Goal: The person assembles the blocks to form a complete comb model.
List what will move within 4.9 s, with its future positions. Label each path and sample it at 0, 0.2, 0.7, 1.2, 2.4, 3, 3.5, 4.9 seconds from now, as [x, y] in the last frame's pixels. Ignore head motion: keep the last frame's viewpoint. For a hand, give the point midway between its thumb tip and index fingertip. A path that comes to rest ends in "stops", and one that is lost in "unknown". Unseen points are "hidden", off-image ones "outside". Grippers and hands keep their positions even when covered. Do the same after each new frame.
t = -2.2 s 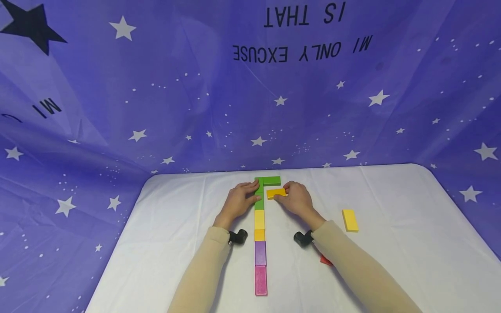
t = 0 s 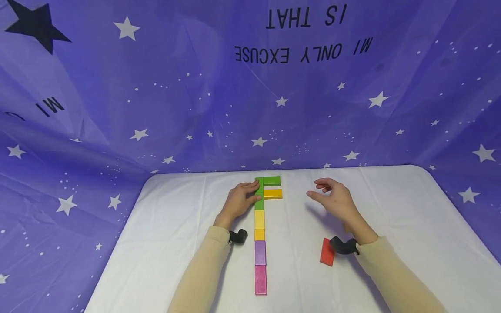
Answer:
light yellow block: [350, 221] [350, 221] [350, 221] [350, 220] [348, 214] [348, 214] [348, 213] [309, 199]
right hand: [310, 188] [323, 192] [342, 206] [346, 218] [352, 216] [348, 215] [348, 214] [307, 200]

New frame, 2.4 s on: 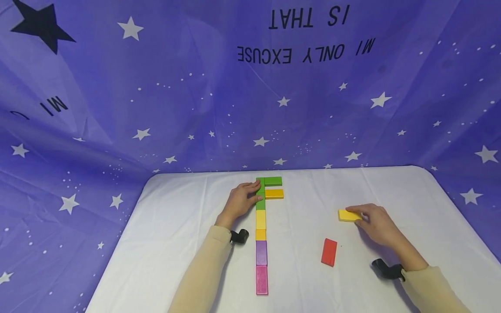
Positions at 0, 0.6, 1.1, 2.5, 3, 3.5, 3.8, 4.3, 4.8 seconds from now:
light yellow block: [350, 215] [350, 215] [349, 213] [310, 200] [295, 201] [283, 203] [280, 205] [279, 206] [276, 207]
right hand: [353, 216] [349, 215] [350, 215] [309, 201] [293, 202] [281, 206] stops

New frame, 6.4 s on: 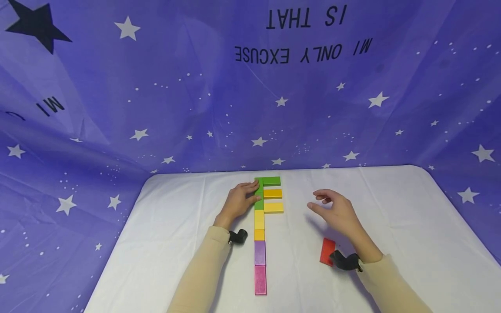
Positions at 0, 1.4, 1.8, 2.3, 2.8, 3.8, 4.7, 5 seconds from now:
red block: [327, 251] [327, 252] [327, 252] [328, 240] [328, 239] [310, 226] [288, 221] [282, 221]
right hand: [310, 200] [327, 252] [324, 254] [326, 241] [327, 241] [310, 228] [287, 223] [281, 223]

